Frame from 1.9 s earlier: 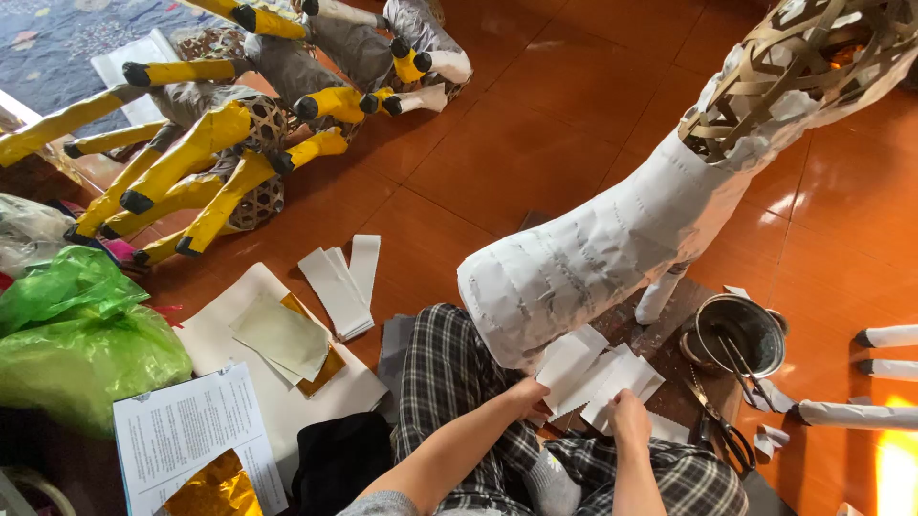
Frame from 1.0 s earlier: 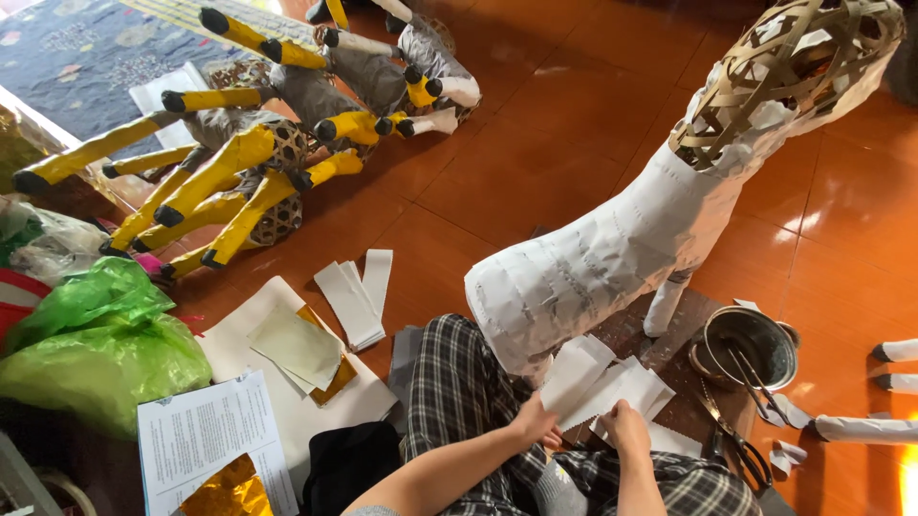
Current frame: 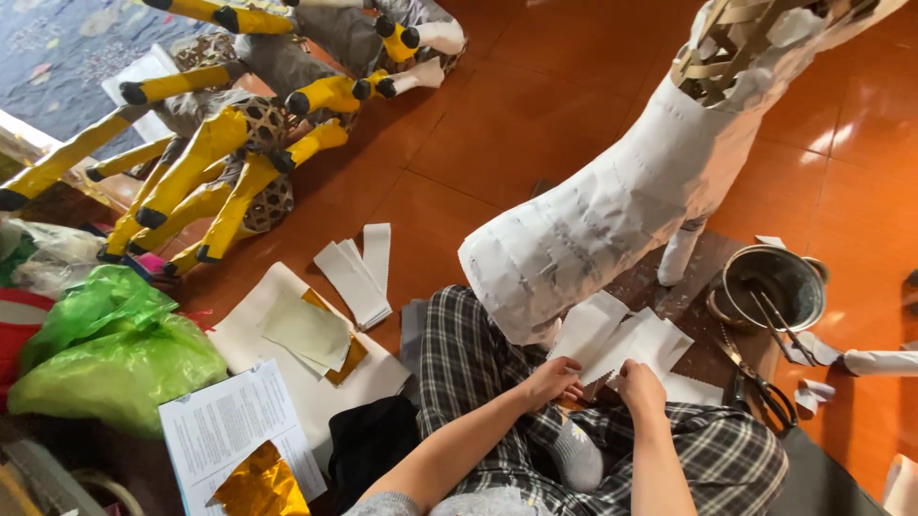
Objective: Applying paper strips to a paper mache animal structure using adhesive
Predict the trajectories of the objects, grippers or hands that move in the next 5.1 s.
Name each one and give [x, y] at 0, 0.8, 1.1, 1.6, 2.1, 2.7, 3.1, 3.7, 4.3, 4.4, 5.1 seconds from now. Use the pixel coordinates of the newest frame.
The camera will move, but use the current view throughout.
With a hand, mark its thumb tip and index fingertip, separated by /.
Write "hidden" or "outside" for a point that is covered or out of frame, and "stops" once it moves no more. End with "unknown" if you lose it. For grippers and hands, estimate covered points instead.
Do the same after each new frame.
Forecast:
thin glue brush: [770, 324] [770, 324] [770, 324] [770, 324] [770, 324] [770, 324] [770, 324] [760, 304] [739, 319] [735, 317] [728, 329]
white paper strip: [611, 351] [618, 349] [619, 346] [590, 373] [599, 392] [598, 388] [604, 365] [599, 369] [603, 377] [606, 370] [604, 355]
left hand: [577, 373]/[580, 362] [585, 368]/[591, 370] [591, 370]/[594, 380] [587, 357]/[590, 357] [598, 386]/[604, 384] [589, 391]/[598, 389] [591, 380]/[595, 363] [592, 387]/[600, 354] [594, 381]/[588, 364] [596, 380]/[600, 370] [588, 343]/[599, 345]
right hand: [615, 377]/[622, 376] [649, 369]/[641, 379] [636, 367]/[630, 372] [590, 380]/[582, 404] [614, 372]/[611, 361] [624, 363]/[614, 344] [685, 376]/[678, 363] [760, 318]/[756, 312] [754, 349]/[752, 335] [731, 346]/[741, 335] [740, 353]/[735, 347]

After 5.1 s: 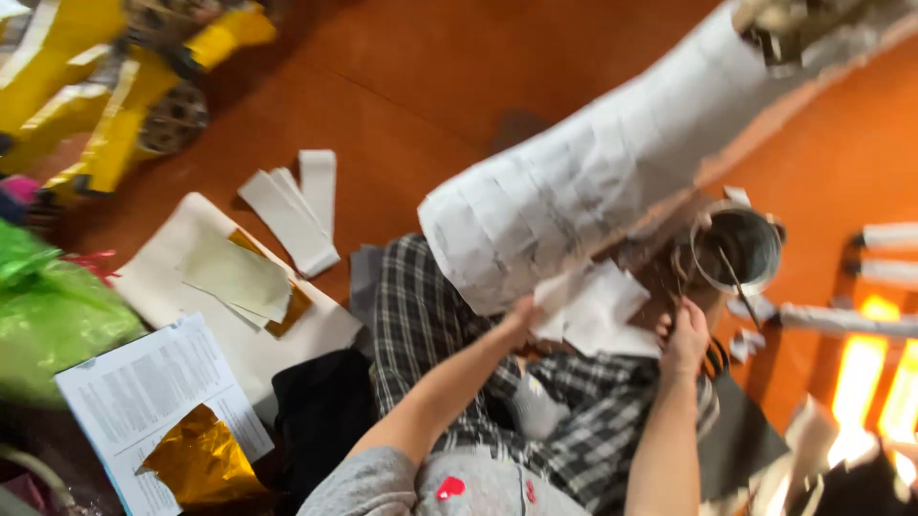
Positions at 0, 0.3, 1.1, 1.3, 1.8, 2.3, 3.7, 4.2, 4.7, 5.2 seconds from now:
thin glue brush: [678, 280] [599, 346] [578, 352] [583, 360] [585, 324] [579, 300] [733, 287] stops
white paper strip: [556, 298] [554, 305] [557, 294] [551, 300] [553, 307] [553, 305] [545, 344] [575, 365] [588, 331] [678, 170]
left hand: [543, 287]/[552, 287] [543, 310]/[539, 308] [540, 305]/[533, 312] [536, 304]/[531, 314] [537, 311]/[533, 316] [540, 315]/[534, 319] [534, 332]/[547, 335] [568, 404]/[569, 359] [532, 317]/[545, 314] [594, 100]/[603, 90]
right hand: [685, 303]/[682, 296] [607, 365]/[605, 356] [597, 394]/[588, 378] [603, 416]/[598, 396] [600, 375]/[593, 352] [580, 347]/[581, 327] [550, 371]/[539, 360] [583, 377]/[578, 379] [622, 358]/[612, 353] [774, 175]/[779, 182]

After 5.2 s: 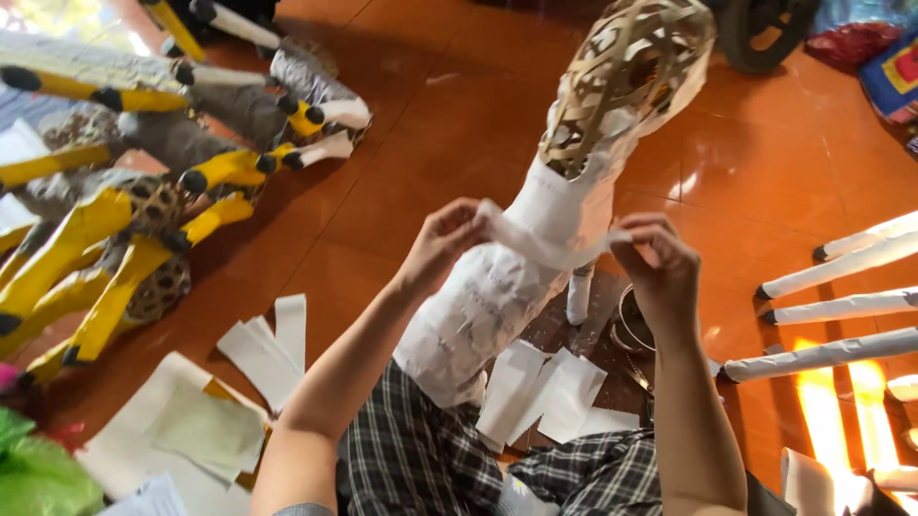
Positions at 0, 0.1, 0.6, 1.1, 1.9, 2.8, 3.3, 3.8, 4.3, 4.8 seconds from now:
thin glue brush: [665, 347] [665, 347] [665, 347] [665, 347] [665, 347] [665, 347] [665, 347] [665, 347] [667, 340] [635, 344]
white paper strip: [552, 249] [559, 213] [574, 167] [571, 165] [585, 163] hidden hidden hidden hidden hidden
white paper strip: hidden hidden [536, 394] [536, 394] [536, 394] [545, 396] [549, 396] [557, 408] [545, 401] [524, 389]
left hand: [487, 216]/[491, 210] [497, 169]/[506, 169] [558, 108]/[564, 118] [567, 110]/[571, 96] [544, 93]/[593, 109] [531, 377]/[570, 361] [520, 429]/[520, 422] [539, 416]/[539, 419] [528, 408]/[535, 393] [521, 403]/[508, 392]
right hand: [608, 241]/[613, 245] [614, 205]/[623, 215] [605, 169]/[614, 180] [612, 157]/[618, 153] [634, 117]/[614, 120] [592, 378]/[592, 365] [534, 426]/[553, 414] [522, 438]/[531, 438] [668, 363]/[671, 363] [627, 386]/[635, 375]

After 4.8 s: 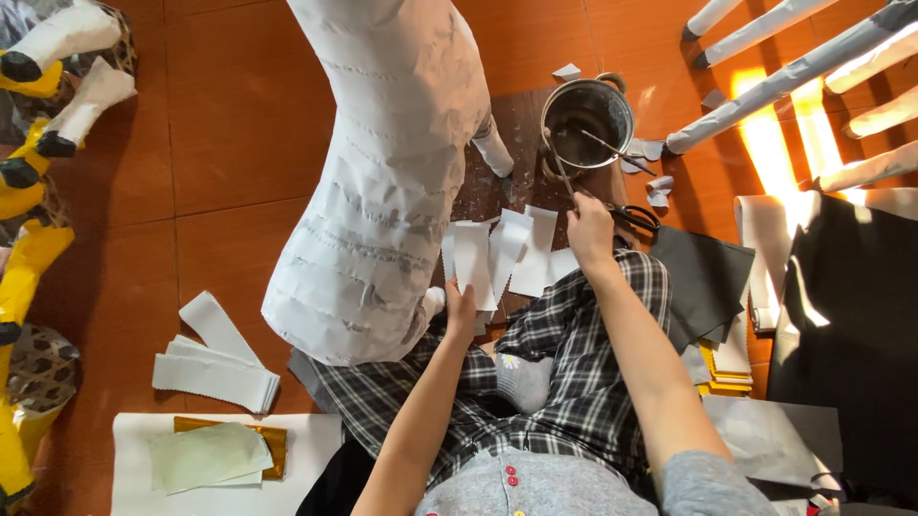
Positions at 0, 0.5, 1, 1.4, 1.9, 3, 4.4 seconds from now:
thin glue brush: [561, 169] [519, 255] [475, 282] [498, 331] [505, 293] [567, 207] [598, 169]
white paper strip: [472, 262] [478, 282] [485, 289] [490, 283] [485, 285] [484, 286] [524, 299]
left hand: [472, 282]/[457, 275] [477, 296]/[464, 283] [486, 289]/[477, 290] [479, 293]/[479, 297] [476, 294]/[473, 298] [473, 297]/[470, 300] [508, 293]/[497, 265]
right hand: [570, 212]/[573, 196] [547, 267]/[537, 259] [506, 305]/[490, 286] [545, 362]/[529, 345] [549, 335]/[533, 308] [582, 253]/[574, 232] [568, 281]/[570, 278]

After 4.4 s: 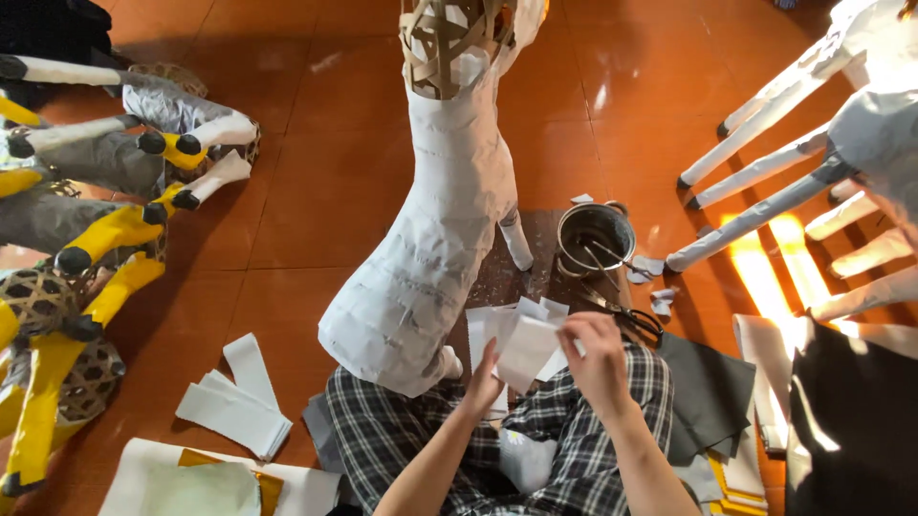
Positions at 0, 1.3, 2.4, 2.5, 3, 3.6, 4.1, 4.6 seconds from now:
white paper strip: [525, 351] [453, 169] [451, 86] [450, 80] [446, 87] hidden hidden hidden
white paper strip with serrated edge: [552, 327] [552, 327] [552, 327] [552, 327] [552, 327] [552, 327] [547, 346] [561, 330]
left hand: [512, 349]/[506, 329] [387, 168]/[392, 159] [426, 57]/[422, 47] [410, 64]/[413, 46] [382, 40]/[440, 59] [485, 388]/[493, 384] [497, 383]/[497, 377] [499, 375]/[494, 368]
right hand: [560, 331]/[561, 328] [518, 168]/[522, 160] [486, 79]/[499, 82] [491, 83]/[503, 81] [512, 46]/[524, 54] [506, 356]/[515, 360] [545, 341]/[555, 337] [571, 328]/[584, 314]

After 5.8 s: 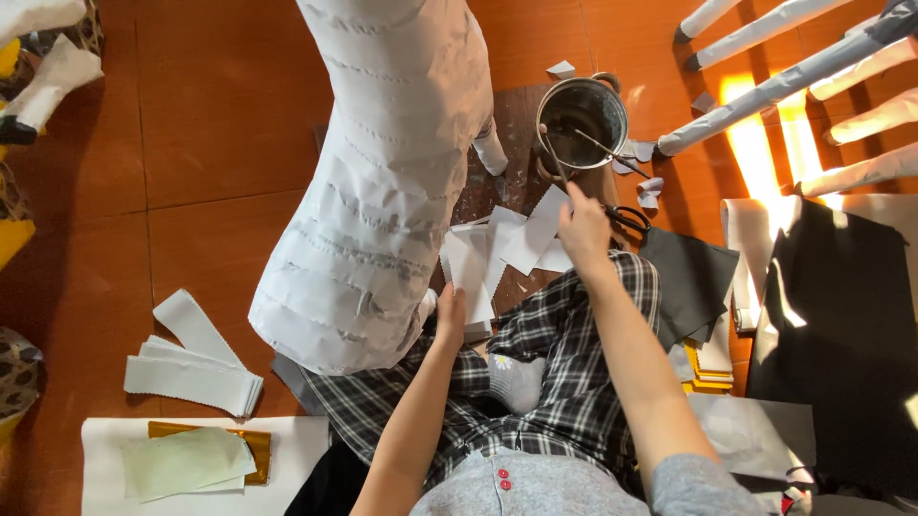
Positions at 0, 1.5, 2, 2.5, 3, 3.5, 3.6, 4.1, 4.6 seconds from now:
thin glue brush: [554, 158] [485, 314] [500, 322] [452, 272] [452, 276] [580, 154] [585, 162] stops
white paper strip: [468, 272] [460, 282] [456, 279] [461, 286] [459, 284] [461, 278] [458, 274] [502, 226] [492, 303]
left hand: [464, 283]/[454, 278] [454, 285]/[449, 289] [446, 286]/[449, 291] [455, 291]/[462, 297] [459, 292]/[463, 293] [451, 283]/[457, 288] [450, 281]/[457, 288] [460, 284]/[456, 260] [461, 309]/[454, 299]
right hand: [569, 209]/[569, 184] [527, 341]/[510, 330] [541, 355]/[524, 342] [485, 312]/[471, 284] [486, 316]/[470, 284] [563, 205]/[553, 196] [514, 251]/[503, 241] [532, 229]/[527, 230] [507, 284]/[506, 272]

